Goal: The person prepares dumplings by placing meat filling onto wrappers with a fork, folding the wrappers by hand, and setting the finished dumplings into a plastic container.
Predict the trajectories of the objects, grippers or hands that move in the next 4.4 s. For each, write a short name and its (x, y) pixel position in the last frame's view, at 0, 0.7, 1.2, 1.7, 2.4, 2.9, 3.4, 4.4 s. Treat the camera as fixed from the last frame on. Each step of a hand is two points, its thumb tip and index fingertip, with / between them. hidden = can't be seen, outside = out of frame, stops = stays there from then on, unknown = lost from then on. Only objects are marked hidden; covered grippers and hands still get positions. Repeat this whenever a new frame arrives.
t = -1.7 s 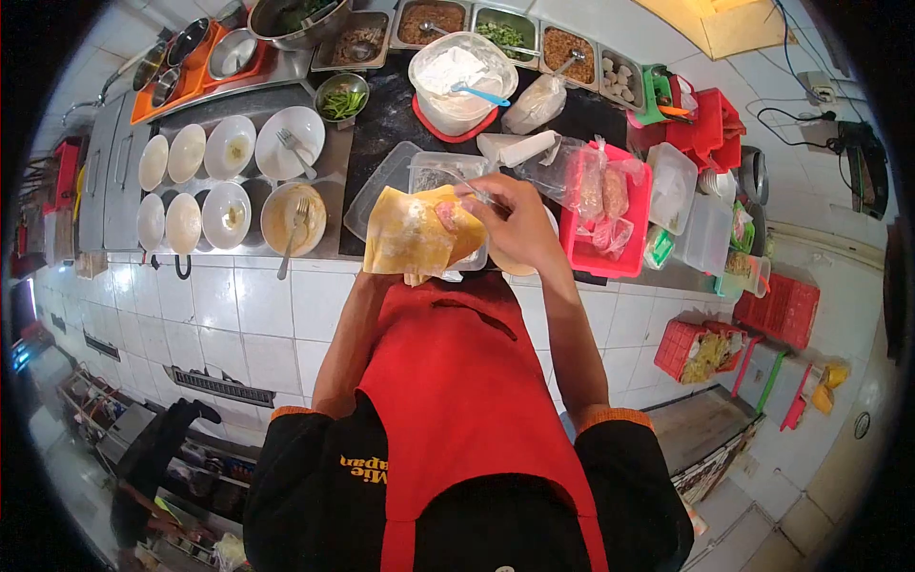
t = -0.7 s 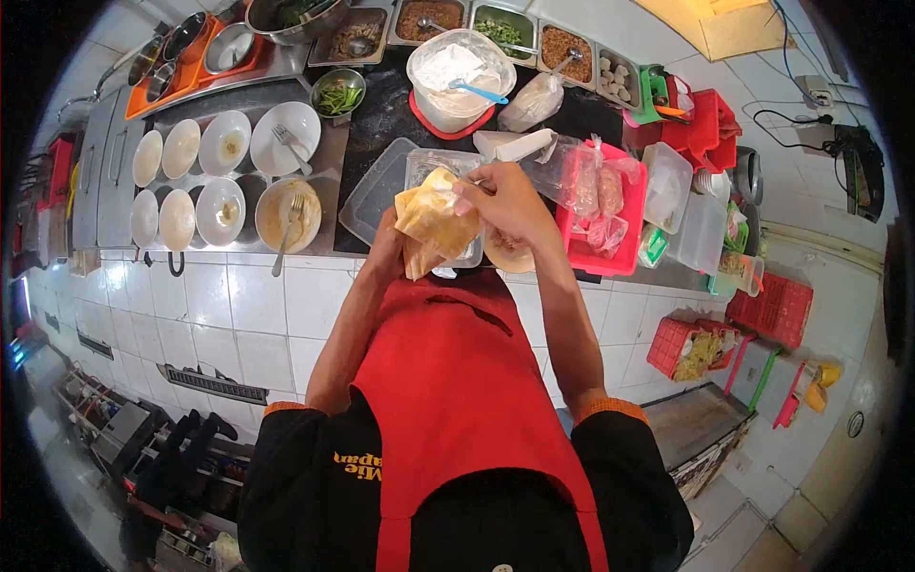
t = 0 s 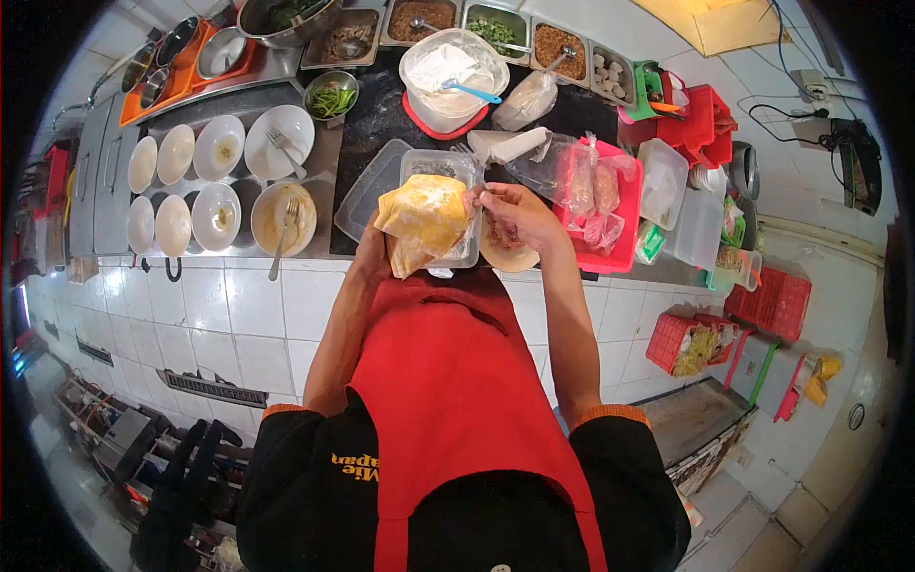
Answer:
stack of yellow dumpling wrappers: (419, 226) (417, 230) (416, 230) (346, 211) (425, 231) (455, 220) (464, 224) (459, 206)
metal fork: (480, 193) (477, 196) (470, 205) (476, 200) (419, 209) (542, 158) (552, 187) hidden
yellow dumpling wrapper with filling: (430, 207) (429, 210) (425, 213) (436, 215) (460, 213) stops
left hand: (387, 201)/(421, 197) (392, 203)/(419, 198) (398, 205)/(423, 198) (328, 202)/(335, 191) (425, 246)/(438, 212) (411, 229)/(444, 200) (459, 246)/(473, 195) (434, 188)/(457, 177)
right hand: (483, 194)/(471, 197) (461, 204)/(454, 192) (449, 213)/(460, 207) (458, 216)/(469, 201) (437, 248)/(438, 211) (487, 200)/(497, 185) (516, 237)/(532, 191) (538, 229)/(504, 209)

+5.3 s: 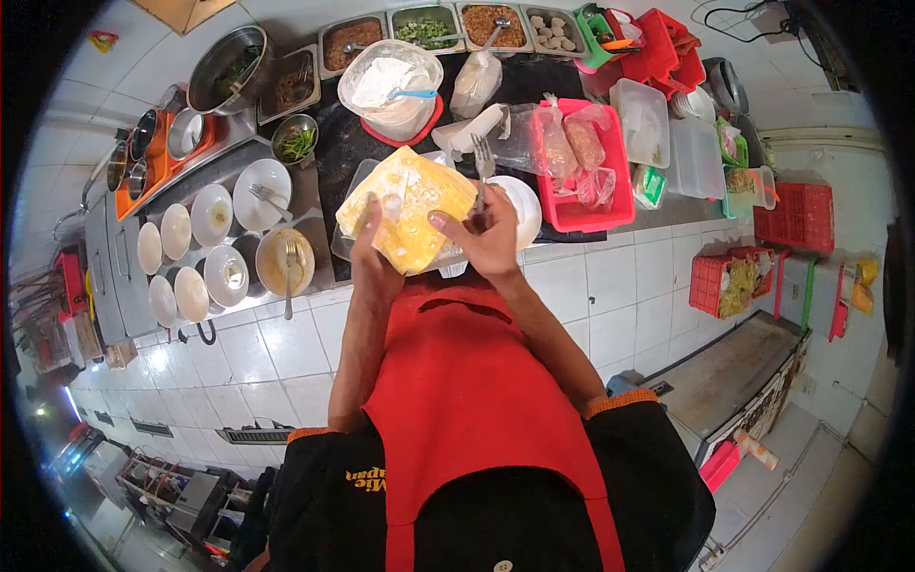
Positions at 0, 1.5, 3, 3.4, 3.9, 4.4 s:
stack of yellow dumpling wrappers: (407, 209) (441, 246) (448, 220) (461, 222) (485, 224) (505, 231)
metal fork: (482, 172) (520, 234) (508, 215) (520, 203) (536, 207) (513, 256)
yellow dumpling wrapper: (409, 203) (447, 241) (457, 221) (471, 222) (496, 227) (515, 219)
left hand: (361, 202)/(392, 184) (427, 237)/(441, 232) (435, 208)/(450, 194) (442, 208)/(464, 195) (463, 206)/(483, 195) (460, 225)/(483, 212)
right hand: (439, 211)/(447, 183) (531, 253)/(526, 240) (544, 236)/(526, 220) (551, 226)/(533, 208) (565, 229)/(562, 217) (531, 268)/(523, 247)

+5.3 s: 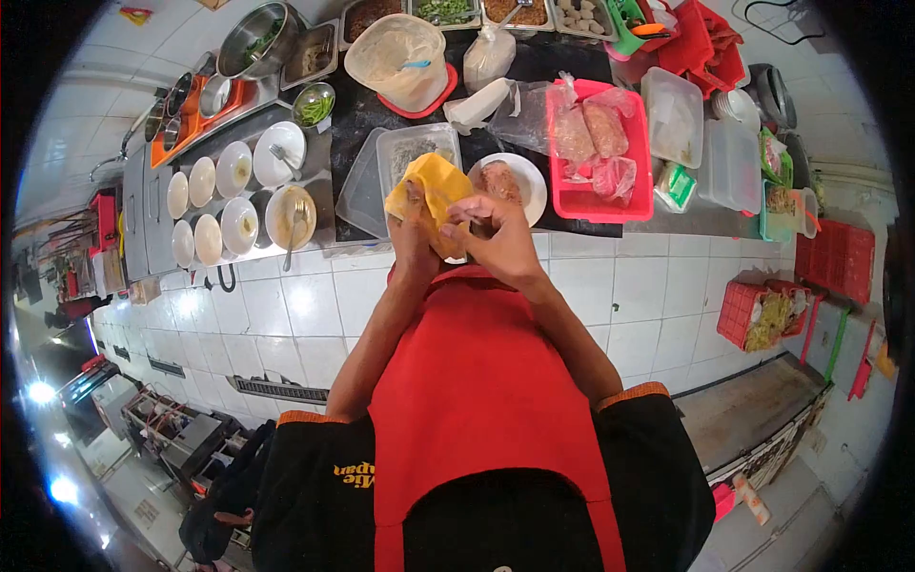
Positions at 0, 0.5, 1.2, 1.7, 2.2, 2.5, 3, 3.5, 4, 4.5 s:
stack of yellow dumpling wrappers: (432, 200) (435, 212) (429, 224) (431, 227) (429, 229) (423, 208) (423, 220) (421, 227) (428, 236) (414, 236)
metal fork: (469, 219) (511, 179) (442, 193) (447, 184) (448, 178) (398, 231) (415, 198) (477, 157) (494, 126) (550, 92)
yellow dumpling wrapper: (440, 192) (445, 206) (437, 216) (442, 219) (438, 225) (429, 196) (429, 204) (443, 207) (459, 188) (487, 159)
left hand: (408, 182)/(424, 175) (406, 190)/(429, 183) (417, 198)/(424, 187) (411, 196)/(423, 187) (389, 192)/(430, 188) (357, 195)/(415, 180) (364, 196)/(419, 181) (418, 218)/(417, 195) (421, 228)/(418, 203) (402, 228)/(405, 205)
right hand: (446, 234)/(451, 217) (486, 194)/(491, 182) (452, 201)/(458, 183) (459, 193)/(457, 179) (458, 205)/(457, 180) (414, 245)/(418, 218) (424, 226)/(428, 212) (455, 187)/(459, 177) (489, 159)/(486, 148) (540, 130)/(532, 118)

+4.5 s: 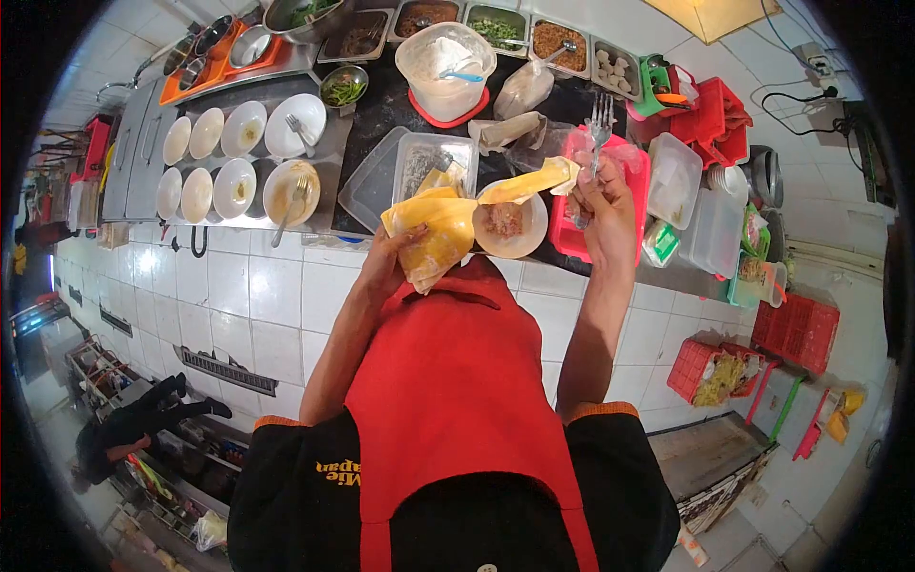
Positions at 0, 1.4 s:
stack of yellow dumpling wrappers: (432, 239) (441, 222)
metal fork: (598, 140) (504, 185)
yellow dumpling wrapper: (526, 183) (455, 219)
right hand: (582, 170)/(574, 157) (492, 196)/(489, 188)

